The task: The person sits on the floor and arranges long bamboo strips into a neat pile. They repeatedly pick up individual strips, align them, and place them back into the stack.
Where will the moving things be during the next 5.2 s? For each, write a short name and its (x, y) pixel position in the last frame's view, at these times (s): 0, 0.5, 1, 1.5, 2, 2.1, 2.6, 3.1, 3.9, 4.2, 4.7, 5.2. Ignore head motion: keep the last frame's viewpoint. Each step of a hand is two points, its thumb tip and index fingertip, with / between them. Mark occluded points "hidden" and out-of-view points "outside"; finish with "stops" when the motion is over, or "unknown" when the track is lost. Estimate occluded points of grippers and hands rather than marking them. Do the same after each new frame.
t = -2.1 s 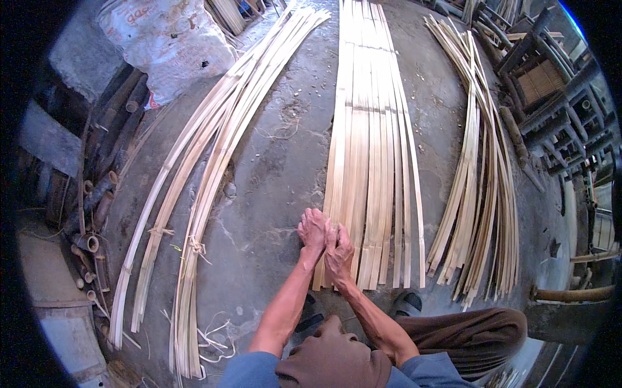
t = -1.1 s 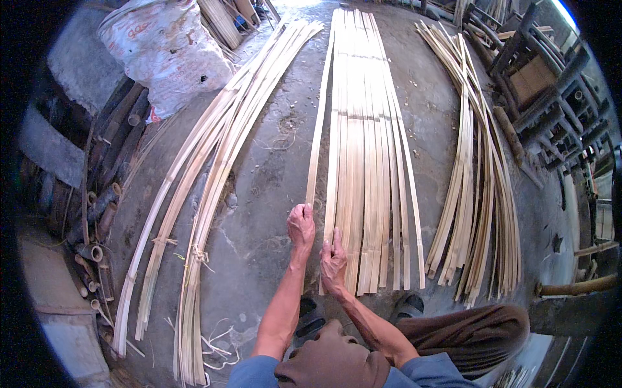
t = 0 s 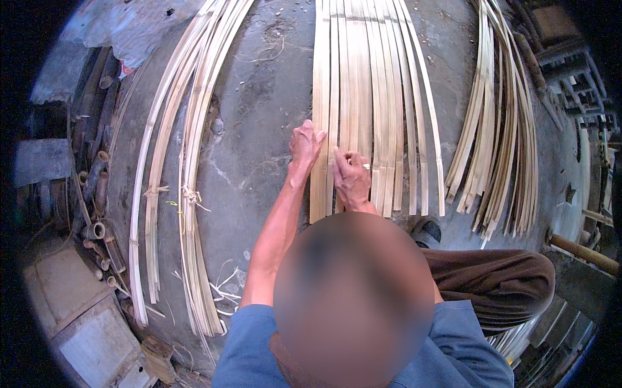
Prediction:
long bamboo strip: (319, 92) (312, 68) (316, 51) (320, 51) (318, 49) (317, 51) (318, 55) (315, 50) (321, 91) (323, 91) (288, 50) (236, 68)
left hand: (323, 133)/(312, 132) (319, 131)/(310, 135) (325, 134)/(314, 130) (326, 132)/(320, 128) (321, 129)/(316, 119) (319, 129)/(316, 119) (320, 132)/(312, 122) (316, 134)/(311, 124) (319, 133)/(317, 125) (320, 136)/(314, 134) (288, 112)/(287, 124) (242, 135)/(227, 130)
right hand: (335, 166)/(337, 150) (324, 181)/(330, 160) (324, 182)/(326, 161) (327, 178)/(333, 158) (327, 175)/(331, 154) (327, 174)/(330, 153) (326, 173)/(333, 153) (328, 175)/(330, 153) (334, 173)/(330, 151) (335, 172)/(331, 152) (335, 175)/(332, 154) (330, 174)/(330, 154)

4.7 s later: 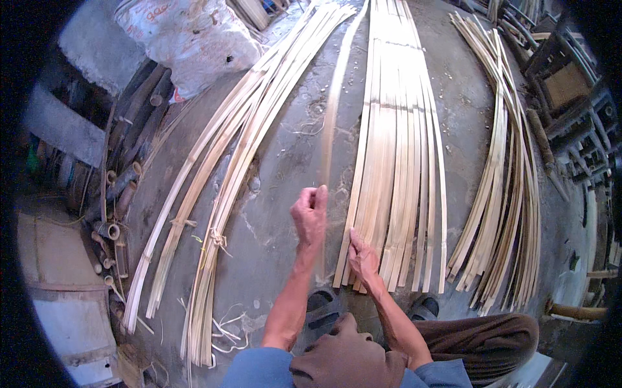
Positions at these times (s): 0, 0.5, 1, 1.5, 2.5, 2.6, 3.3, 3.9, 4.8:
long bamboo strip: (328, 131) (280, 134) (285, 126) stops
long bamboo strip: (437, 136) (437, 136) (437, 136) (437, 136) (526, 148) (539, 155) (563, 182) (555, 196) hidden
left hand: (322, 188)/(318, 197) (275, 197)/(262, 189) (359, 216)/(364, 195) (360, 214)/(360, 194) (363, 230)/(357, 203) (364, 230)/(358, 203) (360, 228)/(357, 202) (362, 231)/(360, 204) (371, 228)/(366, 202)
right hand: (351, 248)/(351, 229) (346, 247)/(349, 229) (349, 250)/(352, 233) (352, 235)/(355, 227) (458, 214)/(454, 213) (466, 216)/(462, 215) (541, 232)/(541, 234) (539, 242)/(541, 243) (427, 221)/(423, 224)

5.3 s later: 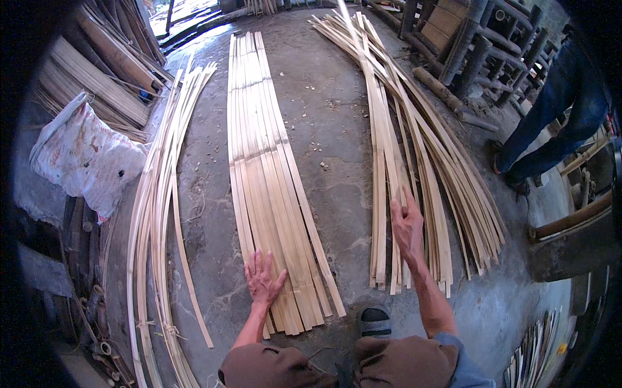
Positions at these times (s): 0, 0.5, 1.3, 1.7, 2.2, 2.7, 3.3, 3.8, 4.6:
long bamboo strip: (385, 136) (395, 126) (385, 144) hidden hidden hidden hidden hidden hidden
long bamboo strip: (294, 167) (294, 167) (294, 167) (294, 167) (370, 128) (438, 151) (450, 146) (450, 151) hidden
right hand: (396, 201)/(402, 191) (405, 156)/(407, 157) (382, 195)/(388, 186) (322, 253)/(329, 254) (399, 216)/(403, 209) (457, 203)/(463, 198) (468, 194)/(472, 189) (466, 202)/(471, 196) (308, 257)/(316, 258)

